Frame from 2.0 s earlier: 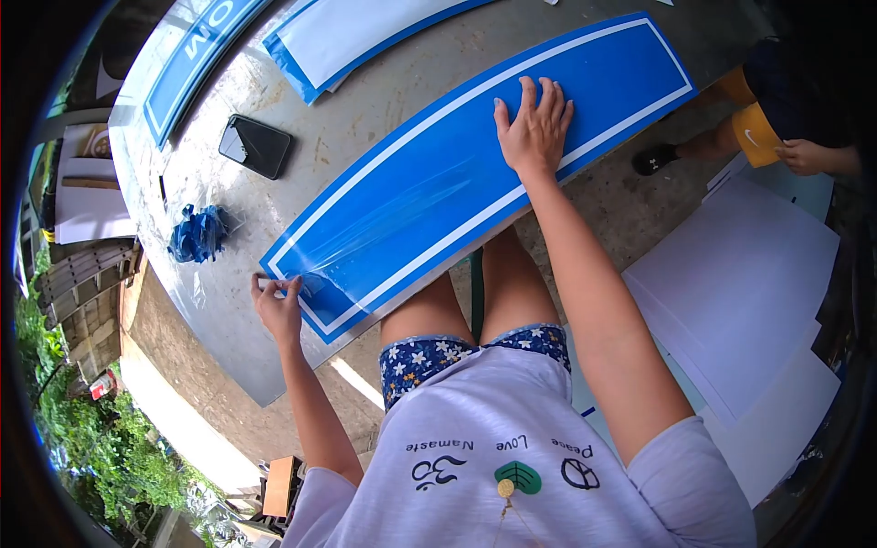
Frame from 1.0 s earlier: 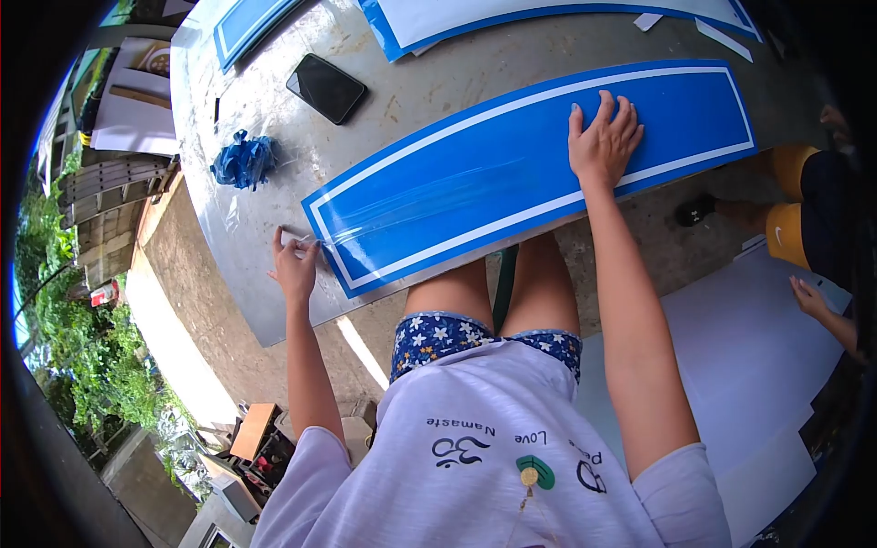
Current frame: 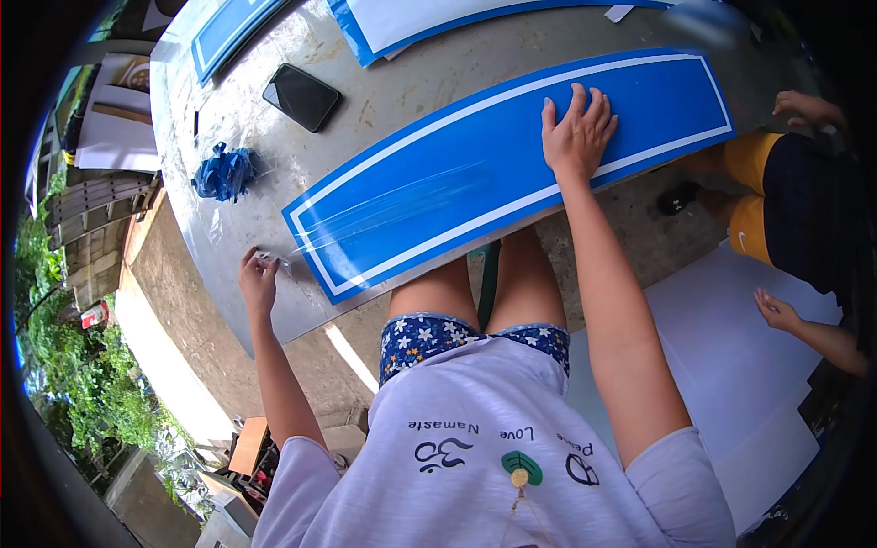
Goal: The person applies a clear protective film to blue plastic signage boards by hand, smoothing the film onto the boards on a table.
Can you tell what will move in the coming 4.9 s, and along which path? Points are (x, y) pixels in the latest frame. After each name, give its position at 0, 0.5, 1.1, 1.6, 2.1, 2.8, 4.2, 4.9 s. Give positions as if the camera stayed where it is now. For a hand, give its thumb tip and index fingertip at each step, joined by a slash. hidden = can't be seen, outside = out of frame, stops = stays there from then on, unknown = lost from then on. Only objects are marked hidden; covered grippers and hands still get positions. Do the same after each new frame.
clear plastic film: (367, 221) (358, 213) (362, 201) (353, 207) (352, 203) (346, 207) (290, 297) (368, 248)
left hand: (275, 262)/(269, 268) (278, 263)/(268, 268) (275, 267)/(264, 267) (274, 264)/(261, 269) (271, 264)/(259, 265) (267, 267)/(255, 266) (215, 302)/(221, 280) (368, 254)/(324, 208)
right hand: (550, 101)/(579, 86) (616, 120)/(651, 105) (577, 368)/(582, 365) (582, 322)/(581, 319) (569, 340)/(572, 338) (570, 332)/(573, 329) (321, 341)/(296, 287) (328, 359)/(307, 304)

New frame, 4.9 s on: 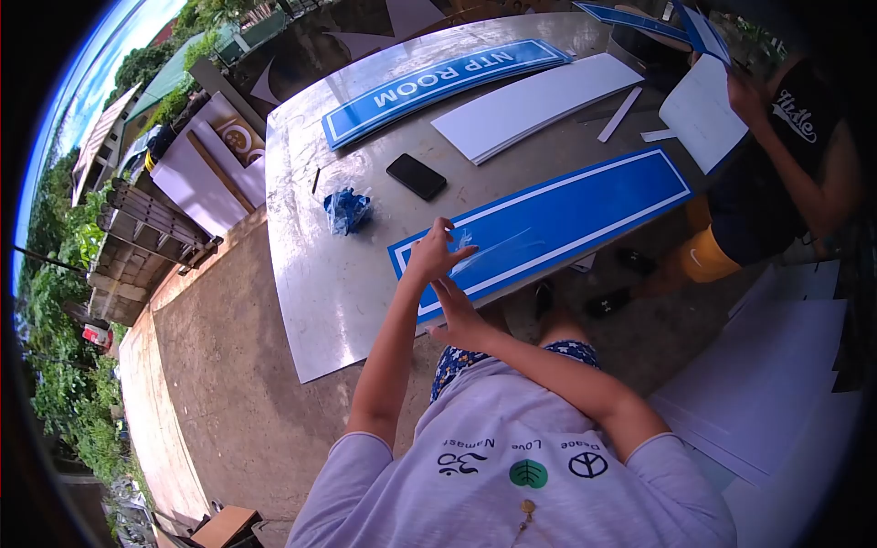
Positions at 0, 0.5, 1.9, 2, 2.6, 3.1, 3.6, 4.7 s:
clear plastic film: (473, 249) (467, 256) (470, 263) (469, 261) (471, 269) (464, 273) (462, 273) (448, 278)
left hand: (475, 248)/(448, 226) (463, 259)/(462, 266) (447, 271)/(435, 274) (445, 271)/(434, 275) (439, 276)/(429, 278) (432, 277)/(422, 281) (424, 281)/(415, 283) (402, 289)/(395, 293)
right hand: (428, 328)/(432, 273) (434, 334)/(434, 282) (563, 200)/(568, 190) (549, 191)/(555, 178) (538, 194)/(550, 181) unknown

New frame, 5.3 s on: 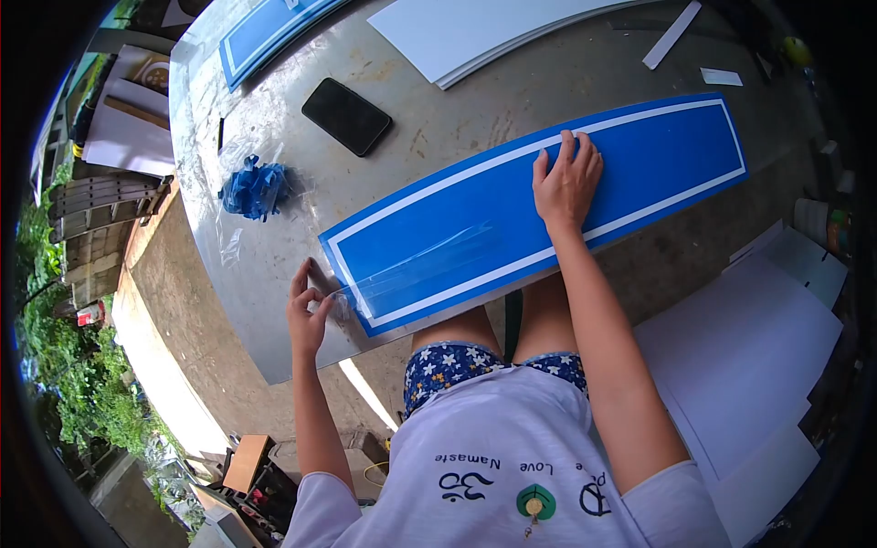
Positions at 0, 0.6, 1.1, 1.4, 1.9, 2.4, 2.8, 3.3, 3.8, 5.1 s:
clear plastic film: (400, 270) (402, 267) (395, 271) (392, 272) (386, 274) (377, 276) (372, 279) (366, 281) (361, 286) (344, 295)
left hand: (330, 299)/(324, 306) (321, 295)/(315, 305) (319, 300)/(313, 308) (318, 302)/(311, 310) (307, 304)/(302, 312) (295, 310)/(289, 315) (289, 315)/(285, 321) (281, 320)/(279, 301) (281, 327)/(275, 332) (267, 338)/(264, 342)

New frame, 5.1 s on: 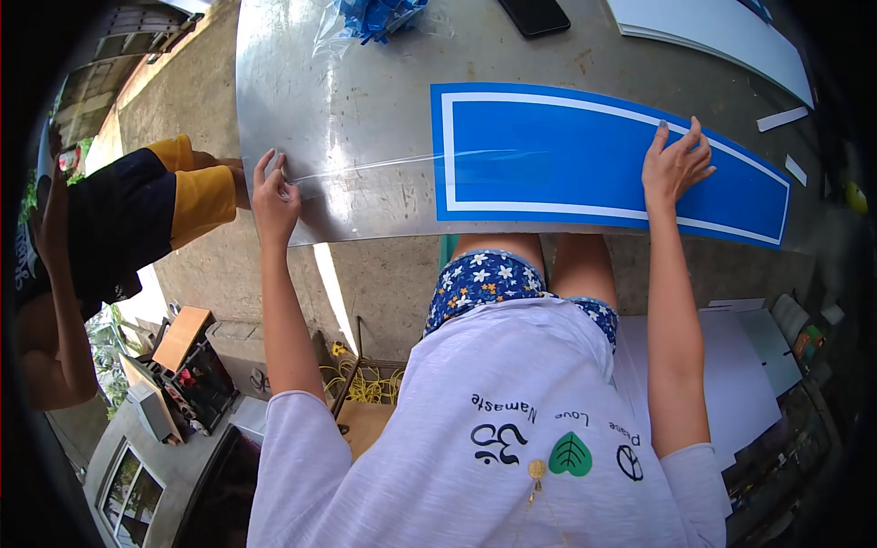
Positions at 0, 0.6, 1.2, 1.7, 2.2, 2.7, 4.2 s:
clear plastic film: (404, 163) (410, 162) (399, 158) (388, 160) (378, 161) (377, 162) (362, 164)
left hand: (286, 184)/(281, 188) (288, 182)/(286, 177) (278, 176)/(269, 182) (262, 178)/(257, 176) (250, 185)/(250, 188) (247, 188)/(244, 196) (232, 189)/(228, 191)
right hand: (662, 122)/(694, 117) (562, 109)/(591, 90) stops

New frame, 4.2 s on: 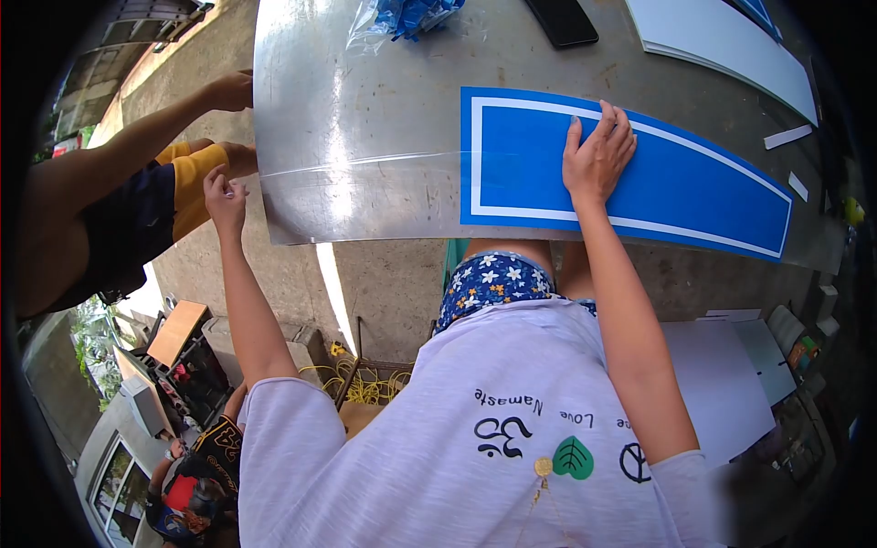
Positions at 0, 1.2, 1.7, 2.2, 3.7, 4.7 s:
clear plastic film: (370, 162) (357, 166) (350, 168) (343, 170) (313, 381) outside
left hand: (236, 181)/(232, 183) (219, 191)/(214, 193) (211, 197)/(207, 196) (209, 202)/(204, 206) (279, 430)/(258, 432) outside

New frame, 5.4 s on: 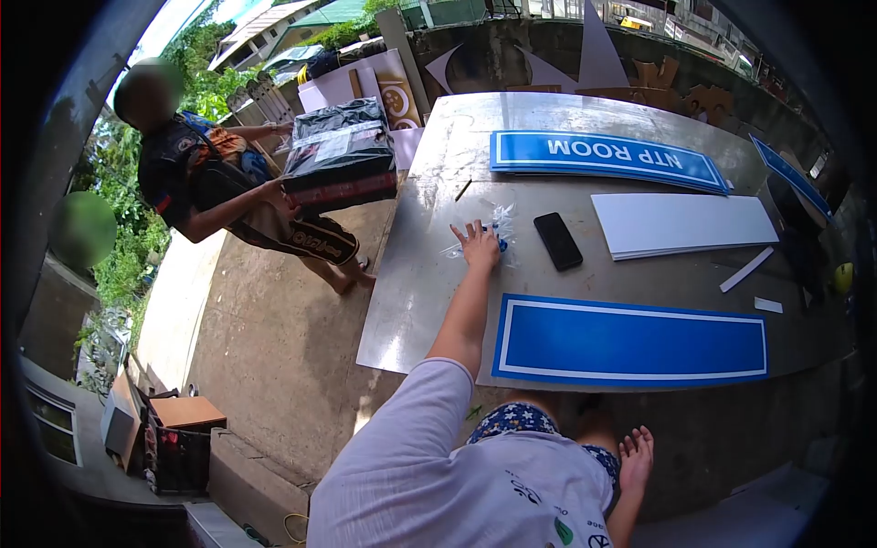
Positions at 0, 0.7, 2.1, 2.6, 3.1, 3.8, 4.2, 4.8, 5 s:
left hand: (491, 237)/(487, 220) (507, 263)/(486, 229) (465, 333)/(455, 318) (471, 330)/(462, 316) (467, 331)/(459, 319) (491, 343)/(489, 326) (495, 346)/(495, 331) stops
right hand: (644, 438)/(644, 427) (663, 433)/(662, 423) (613, 462)/(610, 460) (613, 459)/(611, 457) (613, 462)/(612, 460) stops

